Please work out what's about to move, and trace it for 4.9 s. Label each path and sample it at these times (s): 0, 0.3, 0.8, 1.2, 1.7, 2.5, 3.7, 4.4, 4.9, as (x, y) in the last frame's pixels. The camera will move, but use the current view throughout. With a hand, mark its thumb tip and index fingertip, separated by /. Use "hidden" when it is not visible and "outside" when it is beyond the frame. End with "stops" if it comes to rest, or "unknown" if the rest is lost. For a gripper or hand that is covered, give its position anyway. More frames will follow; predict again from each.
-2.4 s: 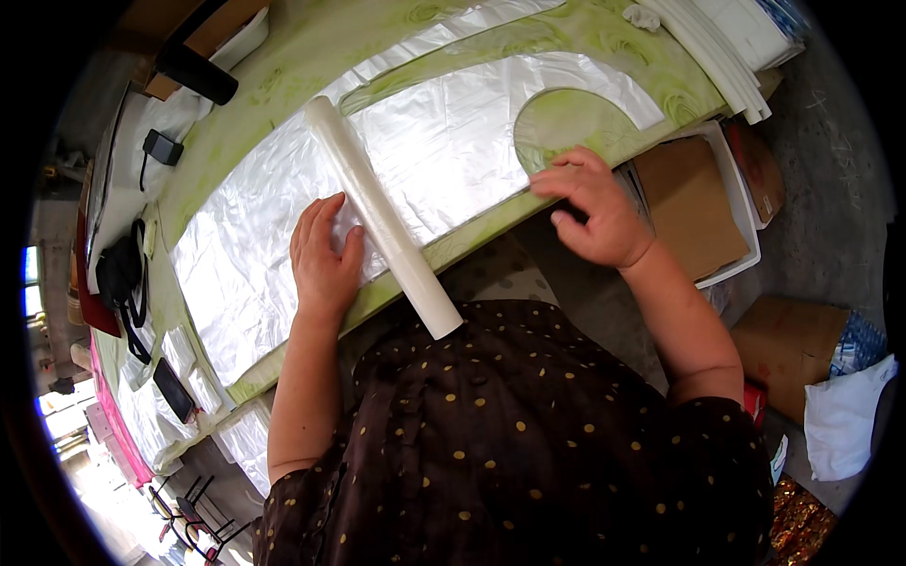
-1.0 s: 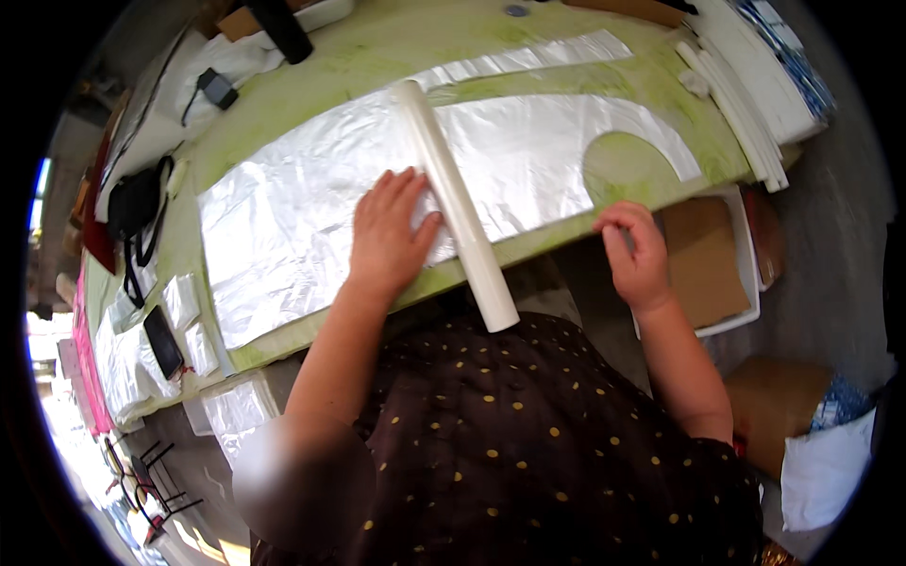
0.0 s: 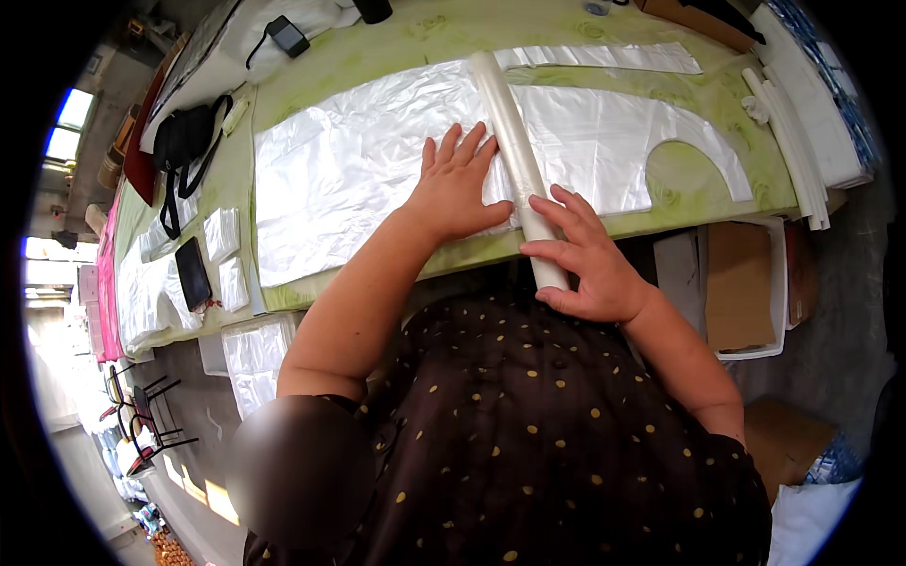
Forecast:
white plastic tube: (521, 170) (516, 153) (513, 148) (511, 155) (510, 157) (478, 174) (437, 187) (434, 181) (369, 192)
thin translucent plastic apron: (515, 158) (512, 141) (509, 136) (507, 141) (506, 141) (475, 152) (436, 154) (419, 156) (365, 170)
left hand: (501, 207)/(488, 138) (500, 205)/(487, 139) (504, 167)/(501, 101) (528, 179)/(485, 116) (529, 176)/(493, 115) (483, 179)/(477, 148) (429, 190)/(437, 183) (370, 195)/(365, 170) (359, 202)/(354, 200)
right hand: (546, 282)/(528, 241) (537, 264)/(527, 220) (529, 264)/(517, 227) (526, 287)/(505, 252) (528, 295)/(492, 267) (534, 278)/(521, 248) (662, 114)/(678, 89) (427, 248)/(403, 205) (501, 271)/(492, 258)

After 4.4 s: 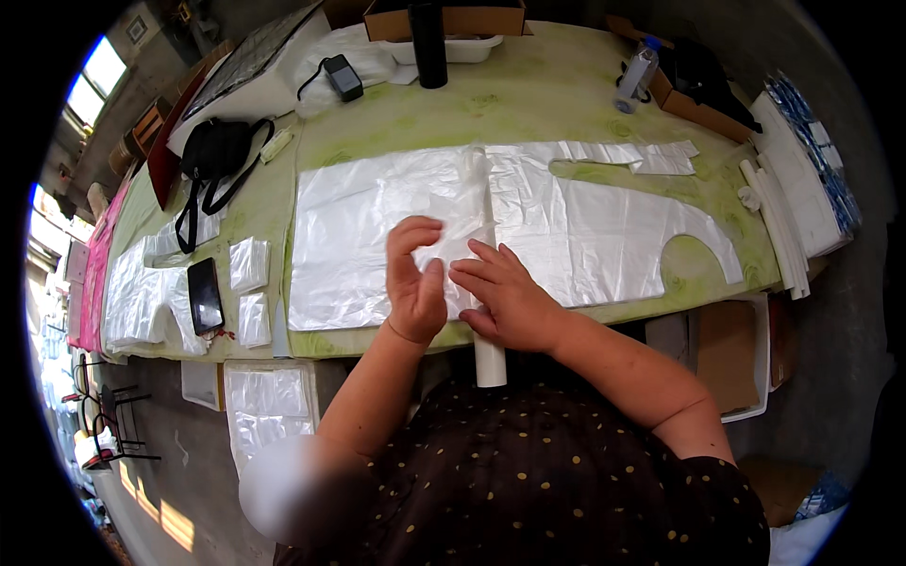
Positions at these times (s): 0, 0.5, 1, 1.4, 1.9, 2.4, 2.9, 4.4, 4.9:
white plastic tube: (486, 258) (426, 258) (327, 263) (319, 272) (346, 264) (343, 264) (315, 253) (531, 268) (553, 279)
thin translucent plastic apron: (481, 233) (424, 236) (329, 246) (321, 253) (352, 245) (350, 245) (325, 232) (519, 240) (539, 251)
left hand: (437, 263)/(437, 238) (414, 266)/(409, 263) (364, 282)/(339, 232) (364, 270)/(314, 233) (363, 264)/(325, 239) (348, 268)/(327, 265) (332, 256)/(313, 240) (527, 272)/(523, 235) (489, 181)/(484, 180)
right hand: (470, 318)/(454, 276) (541, 345)/(538, 333) (543, 358)/(540, 351) (551, 361)/(547, 353) (551, 361)/(547, 354) (547, 358)/(544, 352) (545, 361)/(542, 355) (556, 358)/(558, 297) (589, 390)/(590, 333)

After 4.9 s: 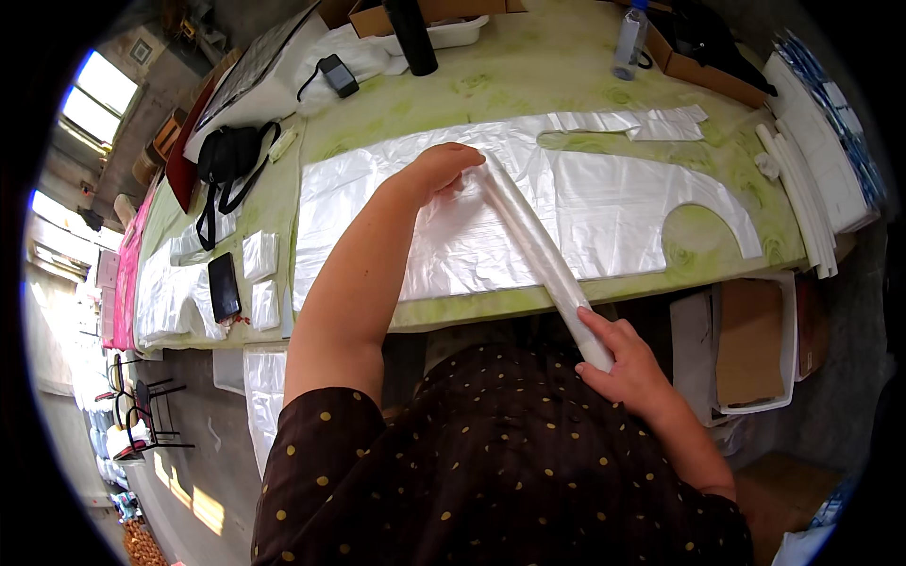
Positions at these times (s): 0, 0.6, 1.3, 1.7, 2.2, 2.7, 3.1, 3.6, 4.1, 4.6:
white plastic tube: (545, 255) (597, 324) (639, 312) (642, 258) (590, 178) (600, 240) (594, 255) (637, 310) (590, 265) (657, 227)
thin translucent plastic apron: (527, 226) (531, 239) (545, 228) (538, 245) (542, 247) (542, 276) (542, 276) (537, 260) (532, 247) (540, 245)
left hand: (479, 160)/(477, 160) (479, 169)/(475, 173) (536, 316)/(548, 241) (524, 315)/(555, 265) (519, 313)/(562, 282) (516, 307)/(519, 247) (513, 206)/(535, 193) (538, 241)/(543, 231) (537, 242)/(535, 225) (517, 232)/(525, 209)
right hand: (583, 372)/(583, 311) (658, 458)/(664, 398) (676, 408)/(681, 360) (691, 347)/(696, 301) (650, 226)/(642, 188) (681, 275)/(670, 239) (683, 278)/(670, 243) (711, 335)/(705, 302) (683, 284)/(669, 254) (711, 294)/(714, 254)

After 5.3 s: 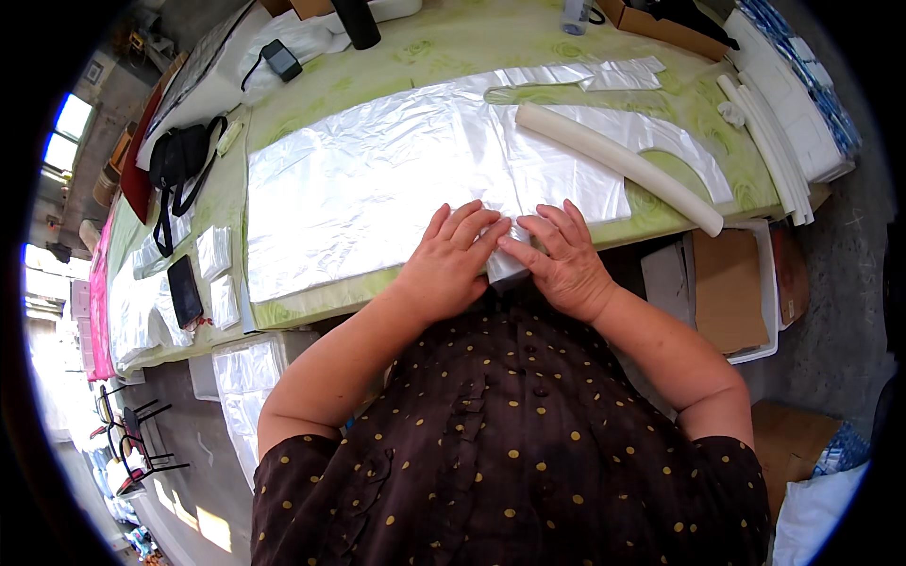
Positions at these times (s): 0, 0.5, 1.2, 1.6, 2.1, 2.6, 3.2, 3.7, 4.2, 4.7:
thin translucent plastic apron: (498, 198) (505, 228) (506, 236) (506, 232) (500, 210) (489, 193) (492, 198) (491, 194) (507, 231) (498, 193)
left hand: (477, 277)/(508, 222) (496, 267)/(505, 223) (495, 265)/(509, 221) (494, 267)/(507, 214) (487, 242)/(481, 205) (483, 227)/(454, 172) (477, 215)/(479, 190) (503, 223)/(499, 172) (479, 269)/(505, 228) (481, 216)/(468, 169)
right hand: (532, 261)/(502, 244) (533, 259)/(511, 229) (540, 285)/(519, 258) (538, 273)/(515, 240) (521, 222)/(520, 204) (513, 216)/(519, 199) (509, 202)/(516, 193) (509, 198)/(514, 192) (542, 255)/(541, 240) (519, 210)/(530, 212)

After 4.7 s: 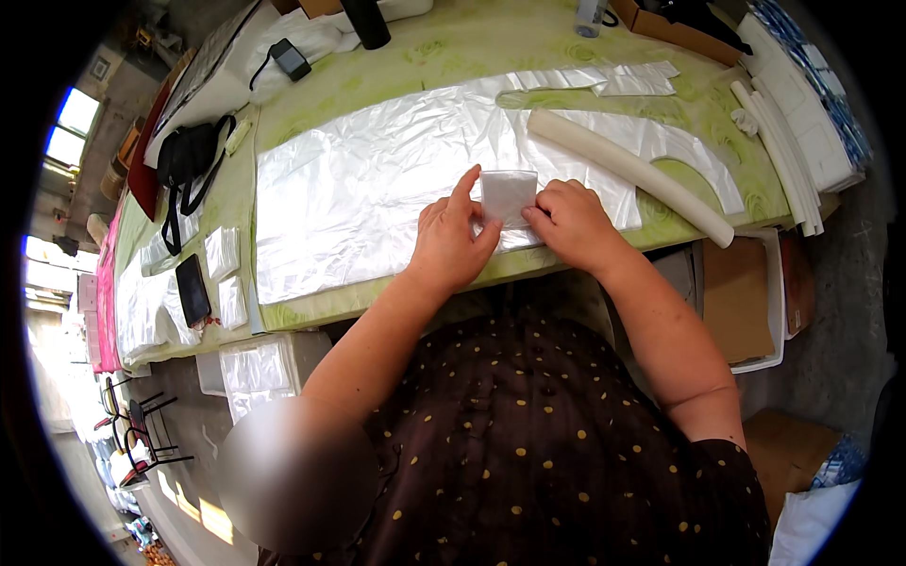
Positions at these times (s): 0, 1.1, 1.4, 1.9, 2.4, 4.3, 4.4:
white plastic tube: (637, 171) (637, 171) (637, 171) (637, 171) (637, 171) (520, 178) (522, 180)
thin translucent plastic apron: (508, 198) (514, 202) (491, 270) (507, 300) (464, 291) hidden hidden
thin translucent plastic apron: hidden hidden hidden (451, 171) (451, 171) (494, 176) (495, 177)
left hand: (491, 222)/(479, 173) (514, 233)/(512, 182) (487, 281)/(501, 275) (473, 281)/(484, 272) (434, 289)/(431, 270) (538, 183)/(533, 140) (536, 182)/(529, 143)
right hand: (530, 216)/(540, 218) (529, 201)/(524, 170) (525, 274)/(509, 238) (521, 294)/(530, 262) (519, 302)/(523, 263) (543, 244)/(549, 192) (536, 254)/(539, 203)

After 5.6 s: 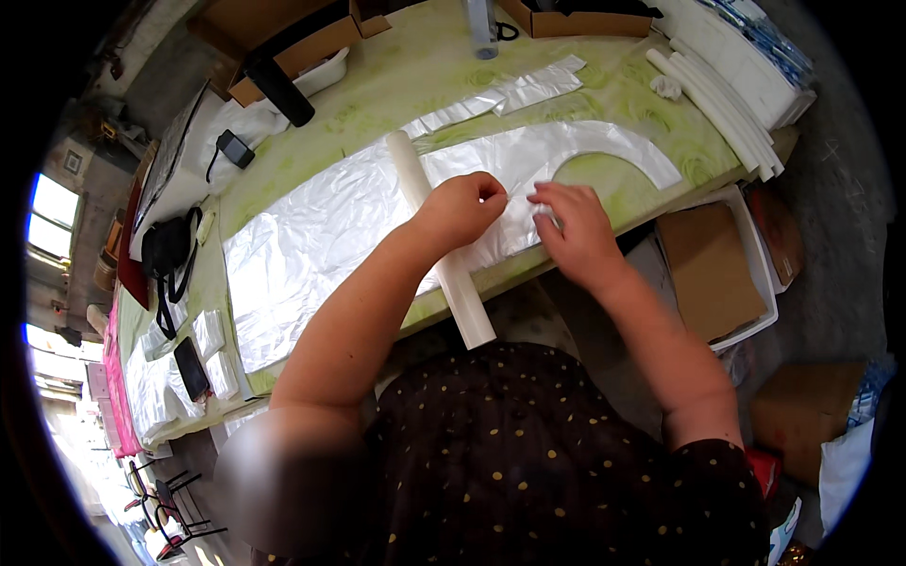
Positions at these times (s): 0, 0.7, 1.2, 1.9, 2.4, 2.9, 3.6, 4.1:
white plastic tube: (439, 241) (439, 241) (439, 241) (417, 243) (400, 252) (384, 262) (383, 265) (367, 265)
thin translucent plastic apron: (446, 219) (464, 186) (435, 219) (429, 218) (415, 228) (408, 237) (408, 239) (387, 235)
left hand: (501, 202)/(495, 199) (414, 125)/(413, 123) (315, 251)/(300, 233) (392, 248)/(389, 217) (391, 251)/(384, 222) (363, 276)/(375, 248) (361, 273)/(370, 245) (349, 295)/(352, 277)
right hand: (543, 217)/(536, 196) (571, 152)/(584, 123) (613, 141)/(633, 123) (425, 307)/(412, 292) (440, 261)/(428, 236) (419, 165)/(430, 137) (505, 182)/(511, 143) (368, 310)/(342, 283)

